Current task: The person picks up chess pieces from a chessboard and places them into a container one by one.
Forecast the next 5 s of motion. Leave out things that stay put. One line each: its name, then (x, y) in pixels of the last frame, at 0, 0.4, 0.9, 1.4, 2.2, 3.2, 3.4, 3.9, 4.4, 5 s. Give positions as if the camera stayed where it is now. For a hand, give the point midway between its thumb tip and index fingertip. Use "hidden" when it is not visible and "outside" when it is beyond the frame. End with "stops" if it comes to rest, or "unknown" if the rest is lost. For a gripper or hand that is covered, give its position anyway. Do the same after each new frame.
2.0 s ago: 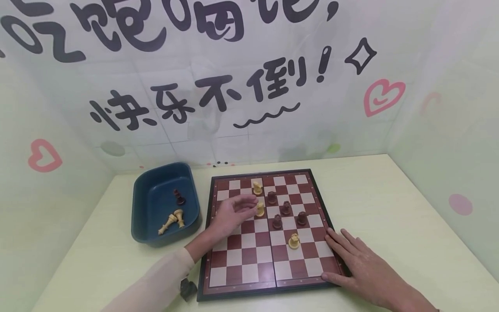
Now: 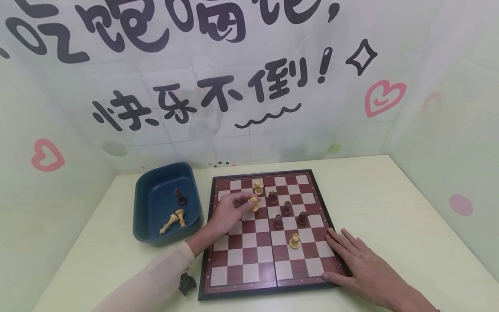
cream chess piece: (254, 204) (244, 196) (232, 192) (215, 190) (184, 190) hidden hidden hidden (173, 212) (173, 212)
left hand: (249, 199) (239, 192) (227, 188) (209, 185) (178, 183) (185, 179) (193, 179) (207, 179) (218, 180) (232, 180)

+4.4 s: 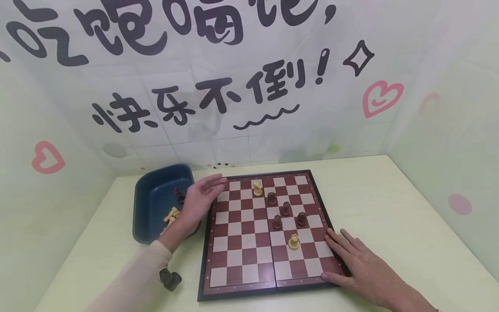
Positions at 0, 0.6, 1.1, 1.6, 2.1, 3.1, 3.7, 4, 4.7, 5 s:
cream chess knight: (257, 188) (257, 188) (257, 188) (257, 188) (258, 188) (258, 189) (258, 182) (255, 181) (242, 180) (230, 177)
left hand: (217, 181) (231, 181) (241, 180) (249, 182) (252, 185) (254, 186) (253, 179) (250, 176) (235, 175) (224, 173)

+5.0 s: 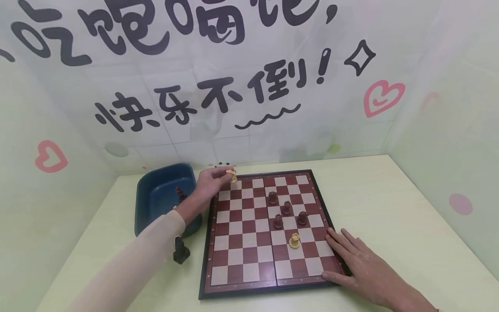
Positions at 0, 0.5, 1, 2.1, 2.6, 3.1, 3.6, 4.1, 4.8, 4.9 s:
cream chess knight: (232, 176) (215, 177) (195, 178) (184, 206) stops
left hand: (225, 172) (208, 172) (190, 173) (168, 178) (171, 173) (184, 170) (200, 170) (216, 172) (239, 179) (242, 179)

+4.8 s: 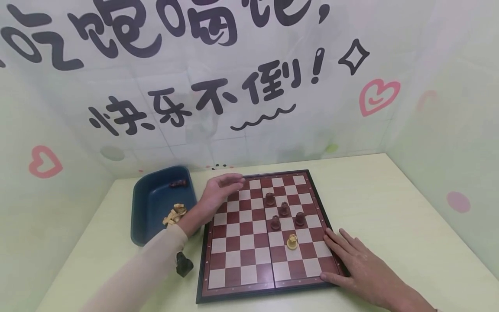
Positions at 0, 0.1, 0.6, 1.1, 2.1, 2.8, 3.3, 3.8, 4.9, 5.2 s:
dark brown chess piece: (270, 199) (270, 199) (270, 199) (270, 199) (270, 200) (267, 197) (253, 192) (234, 191) (184, 201) (180, 207)
left hand: (236, 181) (238, 181) (249, 185) (264, 194) (267, 196) (262, 192) (247, 188) (230, 186) (180, 196) (174, 201)

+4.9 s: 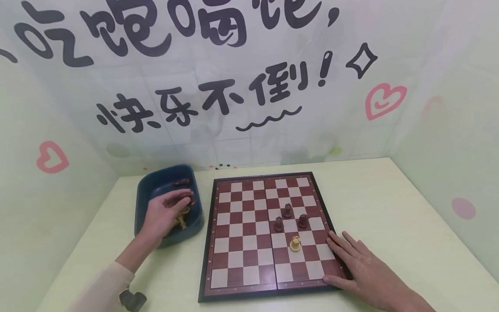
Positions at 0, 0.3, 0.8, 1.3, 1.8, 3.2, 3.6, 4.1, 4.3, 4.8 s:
dark brown chess piece: (189, 199) (185, 205) (186, 208) (190, 219) stops
left hand: (184, 195) (179, 199) (180, 202) (179, 198) (200, 193) (267, 212) (276, 219) stops

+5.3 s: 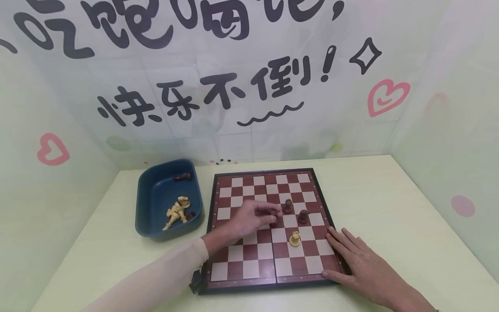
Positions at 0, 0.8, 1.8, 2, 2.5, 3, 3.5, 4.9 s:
dark brown chess piece: (274, 216) (255, 211) (216, 203) (201, 200) (185, 199) (193, 204) stops
left hand: (272, 214) (252, 206) (211, 197) (197, 195) (177, 193) (174, 189) (189, 190) (248, 202)

